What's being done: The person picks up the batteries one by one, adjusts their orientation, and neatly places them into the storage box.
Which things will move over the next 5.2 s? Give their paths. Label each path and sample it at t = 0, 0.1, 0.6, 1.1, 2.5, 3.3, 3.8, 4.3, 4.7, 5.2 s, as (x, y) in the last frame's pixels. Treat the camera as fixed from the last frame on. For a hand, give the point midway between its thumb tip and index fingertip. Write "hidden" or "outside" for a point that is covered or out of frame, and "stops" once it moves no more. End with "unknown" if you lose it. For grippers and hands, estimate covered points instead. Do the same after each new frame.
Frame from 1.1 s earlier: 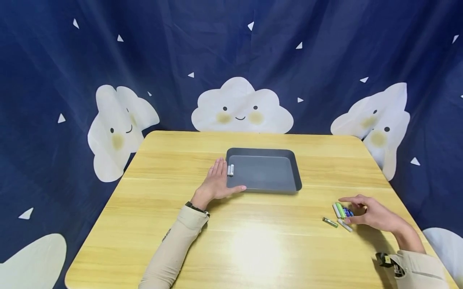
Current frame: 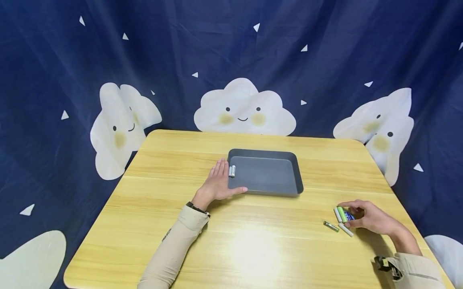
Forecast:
green battery: (342, 214) (342, 214) (342, 214) (343, 208) (317, 187) (303, 178) (290, 174) (279, 172) (268, 170) (254, 169)
right hand: (341, 217) (341, 217) (341, 217) (342, 210) (317, 188) (303, 178) (290, 175) (278, 173) (267, 171) (253, 170)

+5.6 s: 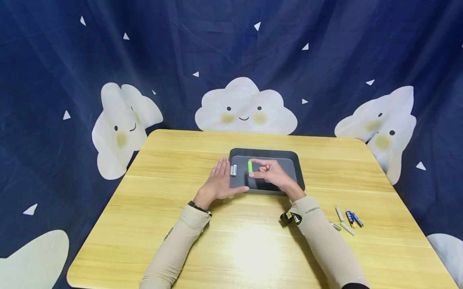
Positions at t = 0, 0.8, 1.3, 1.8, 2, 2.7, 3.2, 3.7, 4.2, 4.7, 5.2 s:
green battery: (250, 167) (242, 169) stops
right hand: (249, 167) (240, 169) (238, 170) (237, 172) (237, 172) (236, 171) (236, 170) (252, 165) (300, 175) (339, 196) (350, 212)

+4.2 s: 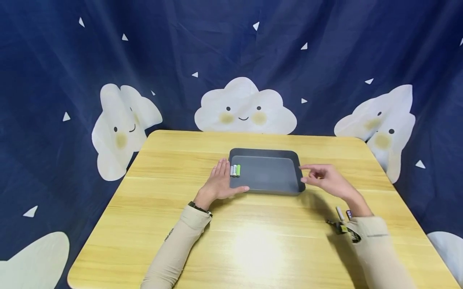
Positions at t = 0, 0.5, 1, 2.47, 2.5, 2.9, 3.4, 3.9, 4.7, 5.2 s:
blue and yellow battery: (349, 215) (349, 215) (349, 215) (350, 209) (349, 208) (339, 193) (318, 181) (294, 174) (263, 165) (253, 165)
right hand: (300, 174) (339, 195) (350, 211) (348, 210) (347, 209) (338, 194) (317, 180) (293, 174) (261, 166) (250, 166)

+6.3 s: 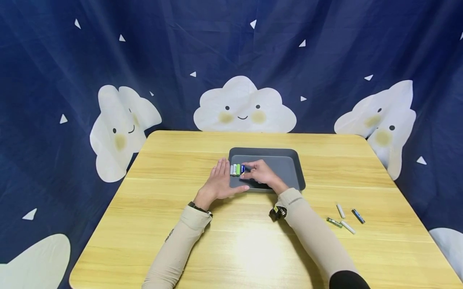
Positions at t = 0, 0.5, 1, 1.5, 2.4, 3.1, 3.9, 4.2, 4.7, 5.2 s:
right hand: (239, 171) (239, 171) (239, 171) (240, 171) (277, 171) (333, 187) (342, 212) (341, 213) (338, 213) (335, 204)

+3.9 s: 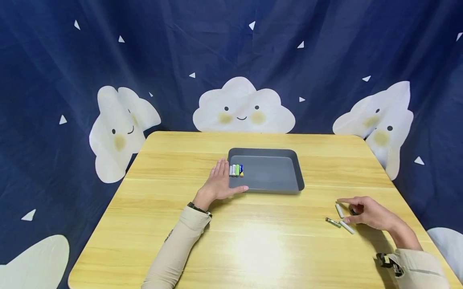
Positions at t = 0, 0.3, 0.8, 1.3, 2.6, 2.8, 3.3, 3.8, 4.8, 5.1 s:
white battery: (339, 210) (340, 211) (338, 211) (336, 203) (293, 171) (285, 169) (267, 165) (253, 167) (245, 171) (244, 171)
right hand: (341, 212) (339, 213) (337, 213) (333, 204) (292, 173) (285, 171) (265, 166) (252, 168) (243, 173) (242, 173)

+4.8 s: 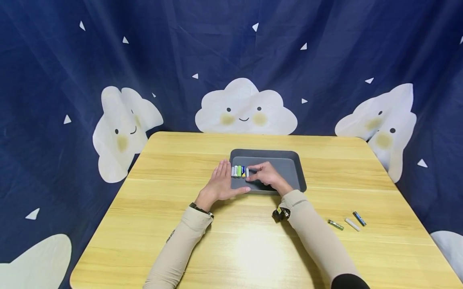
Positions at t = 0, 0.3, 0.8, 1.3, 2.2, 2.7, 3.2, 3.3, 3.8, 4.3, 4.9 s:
right hand: (245, 174) (244, 174) (243, 174) (244, 174) (243, 174) (251, 171) (274, 170) (282, 171) (326, 184) (347, 204) (355, 221)

